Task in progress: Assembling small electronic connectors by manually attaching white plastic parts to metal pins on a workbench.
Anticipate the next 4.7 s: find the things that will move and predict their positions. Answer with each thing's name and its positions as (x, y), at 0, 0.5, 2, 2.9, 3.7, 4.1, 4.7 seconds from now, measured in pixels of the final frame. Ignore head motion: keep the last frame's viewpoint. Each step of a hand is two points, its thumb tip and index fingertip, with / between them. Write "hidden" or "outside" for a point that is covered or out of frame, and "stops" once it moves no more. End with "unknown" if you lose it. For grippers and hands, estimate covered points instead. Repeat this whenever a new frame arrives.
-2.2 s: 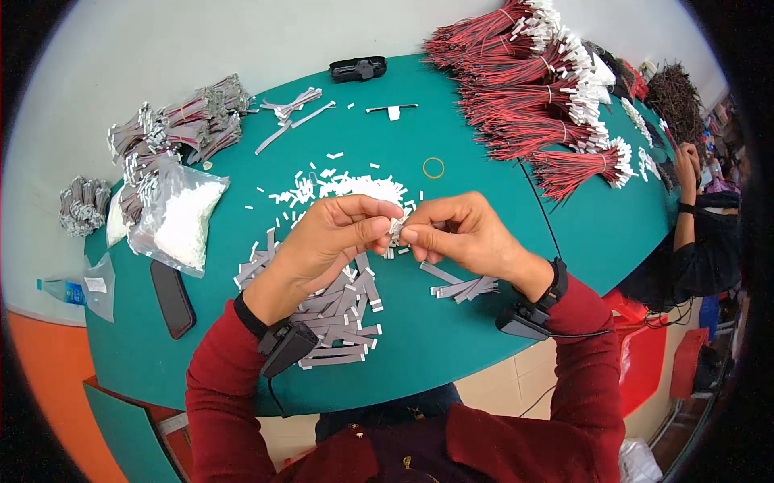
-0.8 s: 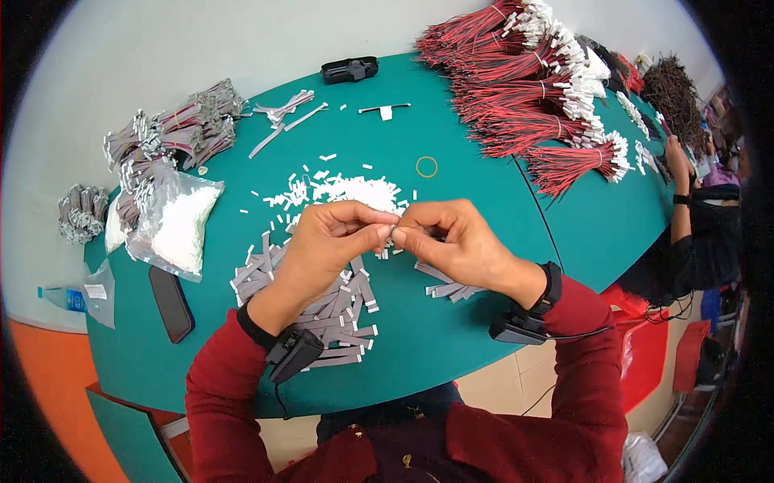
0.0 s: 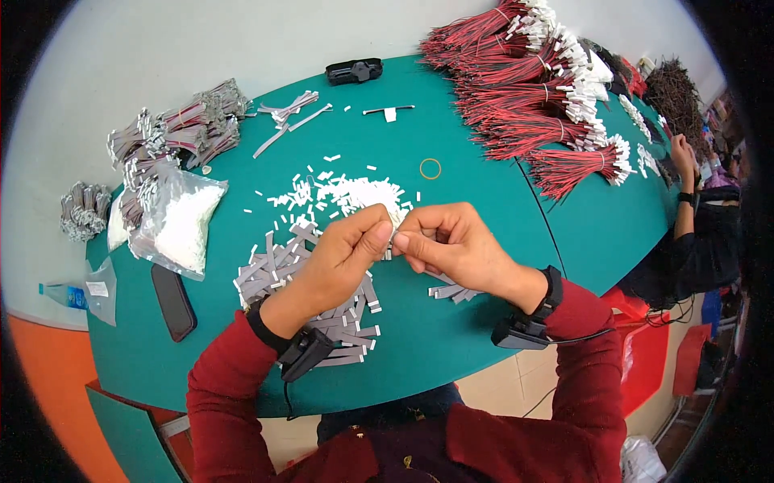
grey ribbon cable: (441, 278) (441, 278) (441, 278) (441, 278) (435, 271) (439, 274) (444, 241)
left hand: (390, 227)/(380, 251) (388, 221)/(378, 246) (383, 218)/(375, 249) (300, 259)/(291, 273) (353, 226)/(346, 220) (370, 239)/(368, 231) (392, 223)/(394, 215)
right hand: (400, 241)/(405, 260) (395, 235)/(402, 251) (398, 240)/(404, 265) (430, 268)/(443, 260) (436, 263)/(444, 258) (442, 264)/(447, 258) (431, 220)/(427, 208)

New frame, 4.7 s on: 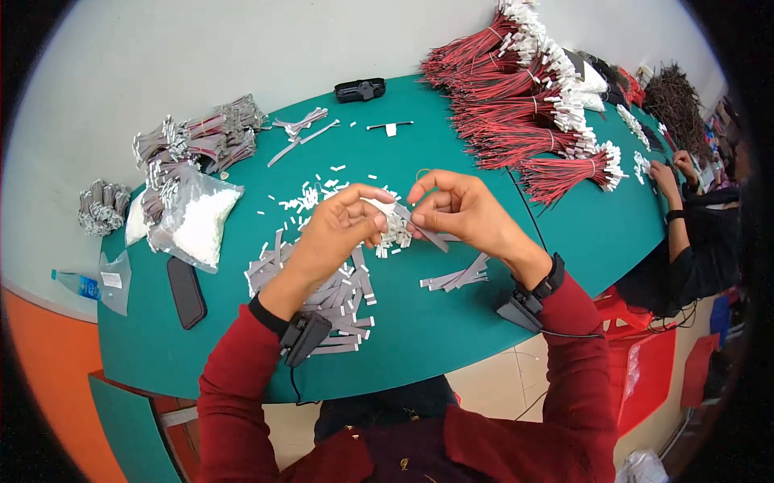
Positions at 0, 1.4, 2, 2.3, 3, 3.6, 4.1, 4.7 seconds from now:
grey ribbon cable: (426, 232) (392, 244) (392, 252) (389, 233) (393, 225) (392, 225) (392, 229) (389, 233)
small white plastic connector: hidden hidden hidden hidden (372, 220) (379, 222) (380, 230) (385, 236)
right hand: (419, 218)/(417, 208) (397, 241)/(394, 249) (391, 238)/(389, 249) (398, 230)/(394, 242) (401, 227)/(397, 238) (402, 230)/(399, 241) (400, 236)/(399, 246) (397, 243)/(397, 252)

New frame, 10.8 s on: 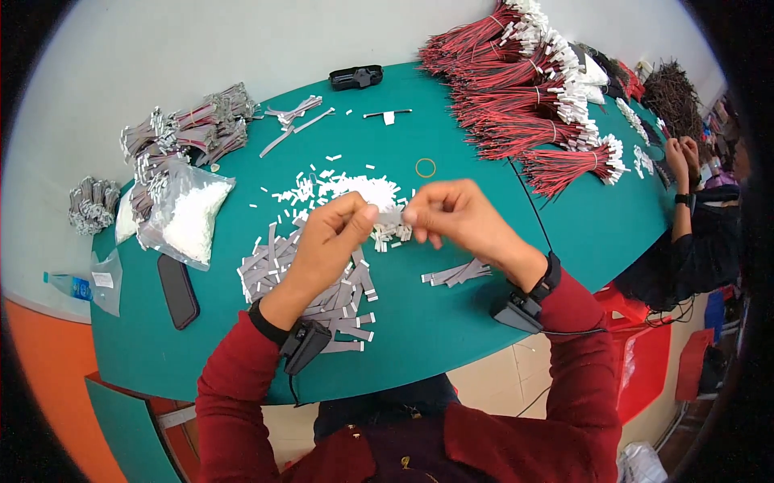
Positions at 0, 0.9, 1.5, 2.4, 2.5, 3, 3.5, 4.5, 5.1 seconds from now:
grey ribbon cable: (391, 216) (404, 246) (405, 248) (407, 247) (407, 247) (405, 246) (406, 248) (399, 232) (403, 213)
left hand: (377, 216)/(369, 237) (386, 225)/(389, 222) (386, 225)/(389, 224) (383, 224)/(387, 220) (382, 224)/(387, 220) (380, 222)/(387, 222) (387, 227)/(392, 222) (383, 223)/(385, 225) (376, 254)/(372, 242)
right hand: (408, 214)/(411, 226) (396, 234)/(393, 244) (396, 234)/(391, 246) (398, 232)/(393, 243) (398, 231)/(392, 242) (399, 231)/(391, 241) (397, 238)/(392, 248) (395, 229)/(392, 242) (404, 215)/(399, 224)

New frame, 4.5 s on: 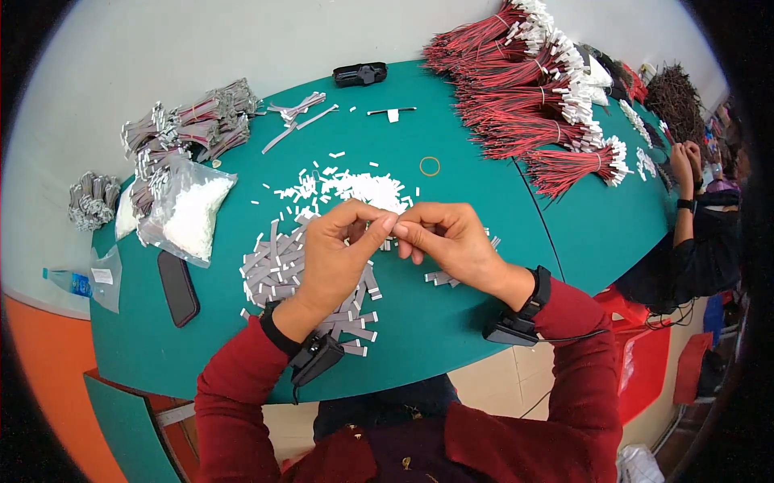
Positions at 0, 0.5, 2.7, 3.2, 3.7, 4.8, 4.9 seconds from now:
grey ribbon cable: (403, 231) (407, 211) (405, 222) stops
left hand: (387, 221)/(389, 223) (378, 252)/(375, 241) (389, 233)/(397, 210) stops
right hand: (399, 228)/(396, 241) (408, 213)/(403, 223) (406, 228)/(405, 243) (407, 229)/(405, 243) unknown

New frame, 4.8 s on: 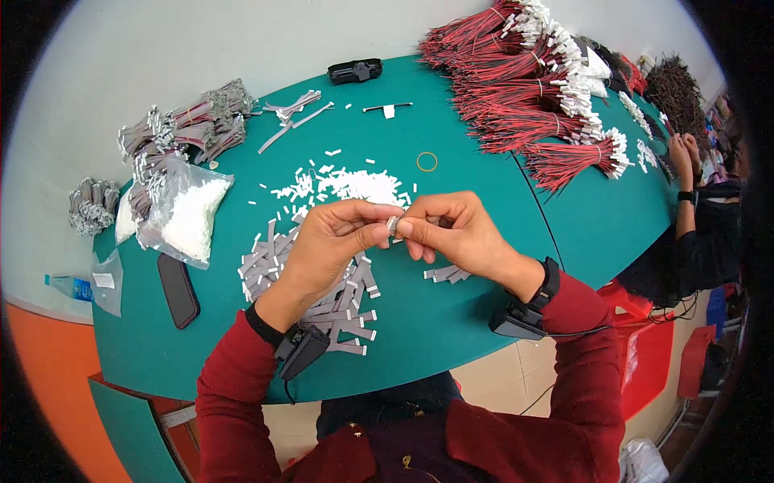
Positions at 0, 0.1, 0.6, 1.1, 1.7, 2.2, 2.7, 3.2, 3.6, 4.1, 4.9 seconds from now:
grey ribbon cable: (402, 222) (402, 222) (402, 224) (401, 223) (396, 232) (396, 233) (406, 229) (381, 208) (282, 270) hidden hidden
grey ribbon cable: hidden hidden hidden hidden hidden hidden hidden hidden (451, 224) (419, 216) (405, 236)
left hand: (386, 234)/(392, 212) (386, 234)/(392, 212) (388, 238)/(396, 217) (390, 233)/(396, 208) (386, 227)/(379, 247) (388, 232)/(380, 254) (376, 213)/(368, 237) (347, 205)/(344, 227) (276, 259)/(262, 273) (361, 235)/(355, 225) (386, 221)/(386, 220)

